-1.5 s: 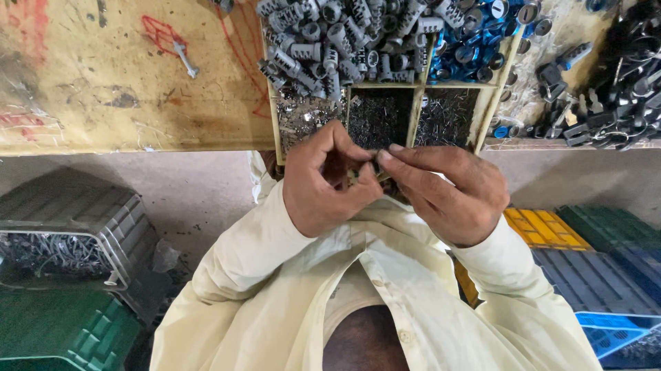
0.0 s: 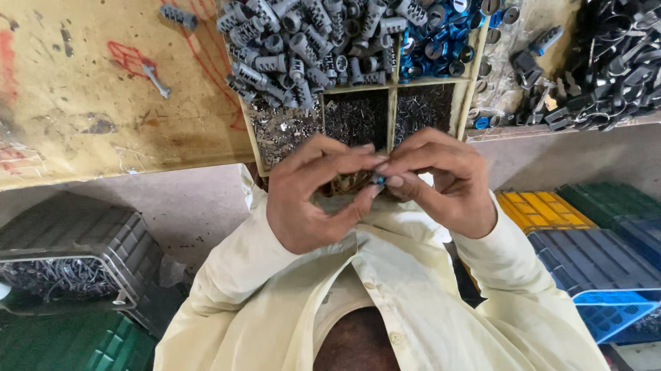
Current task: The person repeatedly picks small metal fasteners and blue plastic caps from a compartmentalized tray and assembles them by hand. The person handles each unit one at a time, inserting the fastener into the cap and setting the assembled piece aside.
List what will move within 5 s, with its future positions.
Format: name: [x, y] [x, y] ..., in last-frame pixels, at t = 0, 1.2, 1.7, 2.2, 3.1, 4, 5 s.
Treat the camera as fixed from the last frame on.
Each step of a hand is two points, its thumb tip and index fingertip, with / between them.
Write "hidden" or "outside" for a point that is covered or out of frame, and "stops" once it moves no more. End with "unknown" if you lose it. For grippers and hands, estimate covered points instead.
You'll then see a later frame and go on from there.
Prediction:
grey lock cylinder: [372, 178] [391, 189] [376, 176] hidden hidden hidden hidden
blue lock cap: [380, 180] [408, 193] [391, 180] hidden hidden hidden hidden
black keys on a ring with a lock cylinder: [530, 60] [557, 8] [607, 39] [387, 164] hidden hidden hidden
left hand: [365, 189]/[369, 162] [394, 202]/[406, 180] [378, 192]/[389, 170] [358, 193]/[366, 175] [284, 179]/[278, 171] [276, 168]/[274, 149] [308, 175]/[321, 158]
right hand: [399, 183]/[395, 172] [548, 38]/[581, 2] [606, 72]/[641, 61] [400, 196]/[408, 192] [350, 162]/[348, 152] [353, 164]/[342, 157] [365, 179]/[369, 168]

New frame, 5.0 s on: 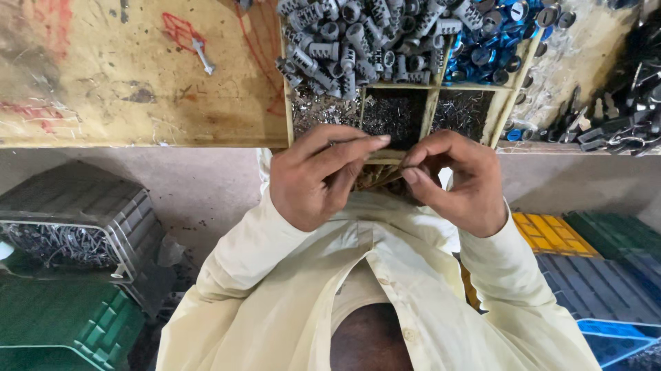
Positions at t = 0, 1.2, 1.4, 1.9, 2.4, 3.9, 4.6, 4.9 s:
grey lock cylinder: hidden hidden hidden hidden hidden hidden [429, 180] [410, 177]
small metal fastener: [386, 139] [387, 175] [390, 169] [427, 180] [433, 179] [353, 161] [413, 192] [399, 175]
left hand: [358, 158]/[378, 142] [382, 183]/[385, 168] [384, 184]/[386, 168] [415, 195]/[419, 182] [420, 193]/[422, 180] [347, 174]/[351, 162] [397, 201]/[398, 188] [390, 186]/[385, 174]
right hand: [408, 172]/[414, 161] [436, 137]/[452, 127] [450, 138]/[456, 133] [485, 139]/[491, 140] [487, 145]/[502, 138] [396, 118]/[393, 103] [432, 187]/[439, 169] [419, 176]/[423, 160]

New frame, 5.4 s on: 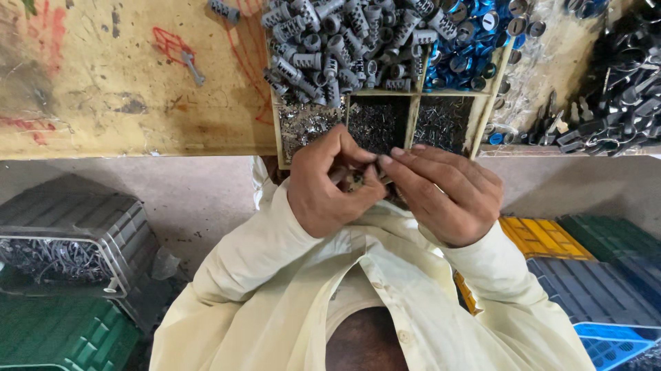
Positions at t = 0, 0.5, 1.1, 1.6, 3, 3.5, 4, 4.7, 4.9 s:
grey lock cylinder: [380, 168] [378, 177] [399, 173] [388, 175] [386, 180] [383, 174] [436, 142] [529, 86] [562, 67]
blue lock cap: hidden hidden [411, 164] [396, 177] [399, 184] [397, 176] [448, 148] [536, 98] [566, 81]
black-headed keys on a ring: [542, 126] [542, 126] [542, 126] [542, 126] [537, 100] [456, 170] hidden hidden hidden
left hand: [376, 174]/[362, 160] [374, 197]/[385, 169] [395, 184]/[412, 159] [394, 186]/[407, 159] [403, 194]/[416, 172] [392, 188]/[406, 168] [372, 200]/[377, 154] [345, 167]/[347, 153] [349, 165]/[353, 150]
right hand: [399, 169]/[393, 161] [396, 194]/[397, 187] [428, 172]/[436, 155] [418, 183]/[423, 173] [541, 117]/[565, 104] [446, 178]/[464, 170] [482, 146]/[489, 142] [549, 63]/[543, 30] [500, 114]/[509, 80]

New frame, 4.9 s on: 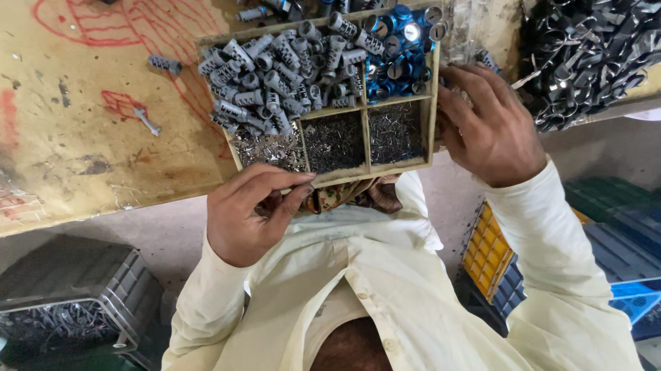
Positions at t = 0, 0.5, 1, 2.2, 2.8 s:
left hand: [305, 190]/[304, 176] [314, 187]/[314, 175] [311, 191]/[311, 176] [286, 187]/[277, 175] [286, 181]/[281, 169]
right hand: [442, 114]/[439, 83] [443, 135]/[447, 82] [448, 115]/[449, 96] [431, 139]/[426, 93] [451, 139]/[449, 128]

